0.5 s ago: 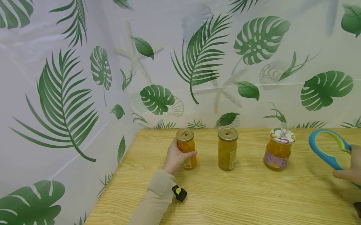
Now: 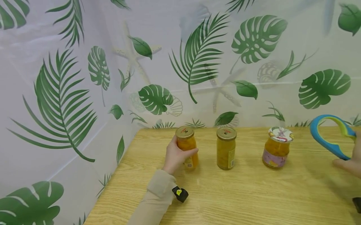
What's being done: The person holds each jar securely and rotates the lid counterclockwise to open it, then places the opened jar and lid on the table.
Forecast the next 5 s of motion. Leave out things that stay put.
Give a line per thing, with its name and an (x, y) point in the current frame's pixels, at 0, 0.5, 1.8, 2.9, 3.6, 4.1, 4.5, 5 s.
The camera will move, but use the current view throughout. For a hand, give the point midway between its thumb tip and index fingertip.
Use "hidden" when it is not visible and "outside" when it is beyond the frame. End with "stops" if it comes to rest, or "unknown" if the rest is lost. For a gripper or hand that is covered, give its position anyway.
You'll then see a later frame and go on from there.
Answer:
slim glass jar of orange fruit: (188, 149) (197, 154) (218, 170) (224, 175) stops
gold metal jar lid: (184, 132) (194, 135) (218, 151) (224, 155) stops
blue and green jar opener: (340, 141) (344, 133) (269, 148) (235, 149) (225, 155) stops
left hand: (197, 139) (207, 143) (229, 160) (235, 164) (235, 162) stops
right hand: (337, 135) (350, 134) (268, 144) (253, 145) (244, 149) (242, 151) (240, 153) (245, 152)

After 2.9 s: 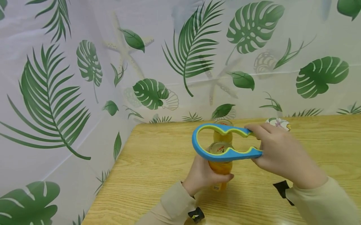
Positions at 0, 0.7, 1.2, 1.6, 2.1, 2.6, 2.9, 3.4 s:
blue and green jar opener: (231, 142) (222, 149) (221, 149) (221, 150) (220, 149) (220, 151) (220, 151) (221, 155)
right hand: (250, 138) (240, 142) (238, 144) (237, 146) (242, 146) (244, 149) (246, 150) (247, 152)

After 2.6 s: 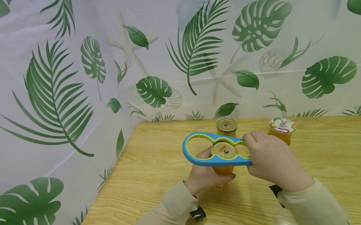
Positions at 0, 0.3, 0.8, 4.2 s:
slim glass jar of orange fruit: (223, 170) (224, 171) (225, 174) (232, 203)
gold metal jar lid: (224, 151) (224, 151) (226, 154) (233, 177)
blue and green jar opener: (223, 150) (224, 151) (225, 154) (232, 179)
left hand: (233, 157) (234, 159) (236, 162) (241, 186)
right hand: (248, 149) (250, 150) (252, 152) (247, 159)

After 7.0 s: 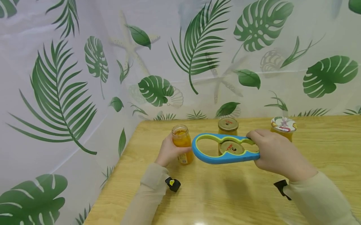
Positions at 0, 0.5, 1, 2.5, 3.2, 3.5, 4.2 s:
gold metal jar lid: (231, 148) (234, 146) (231, 149) (178, 160) (173, 168) (172, 171) (174, 173)
blue and green jar opener: (231, 148) (232, 144) (227, 147) (185, 164) (182, 173) (182, 177) (183, 181)
left hand: (193, 139) (193, 138) (193, 136) (177, 147) (173, 147) stops
right hand: (253, 145) (254, 144) (247, 149) (188, 182) (185, 189) stops

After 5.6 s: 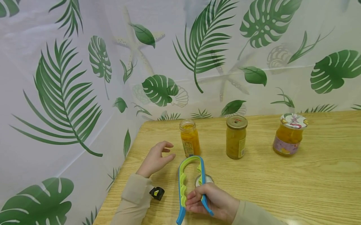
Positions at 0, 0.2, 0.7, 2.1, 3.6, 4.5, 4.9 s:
blue and green jar opener: (192, 184) (192, 184) (193, 177) (237, 129) (251, 121) (250, 125) (245, 131)
yellow fruit jar with gold lid: (236, 137) (236, 137) (236, 137) (236, 137) (237, 142) (245, 155) (245, 156)
left hand: (181, 147) (181, 147) (179, 145) (223, 133) (241, 133) (250, 144) (251, 146)
right hand: (195, 192) (195, 192) (196, 186) (234, 140) (258, 131) (267, 132) (265, 134)

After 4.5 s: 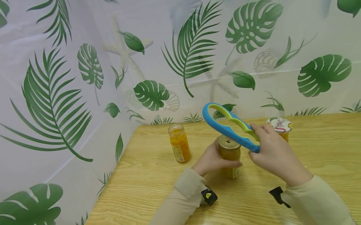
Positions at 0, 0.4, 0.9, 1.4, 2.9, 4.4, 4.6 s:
blue and green jar opener: (235, 129) (231, 134) (231, 136) (231, 140) stops
right hand: (251, 135) (249, 137) (250, 138) (252, 139) (250, 143) (256, 146) (255, 145)

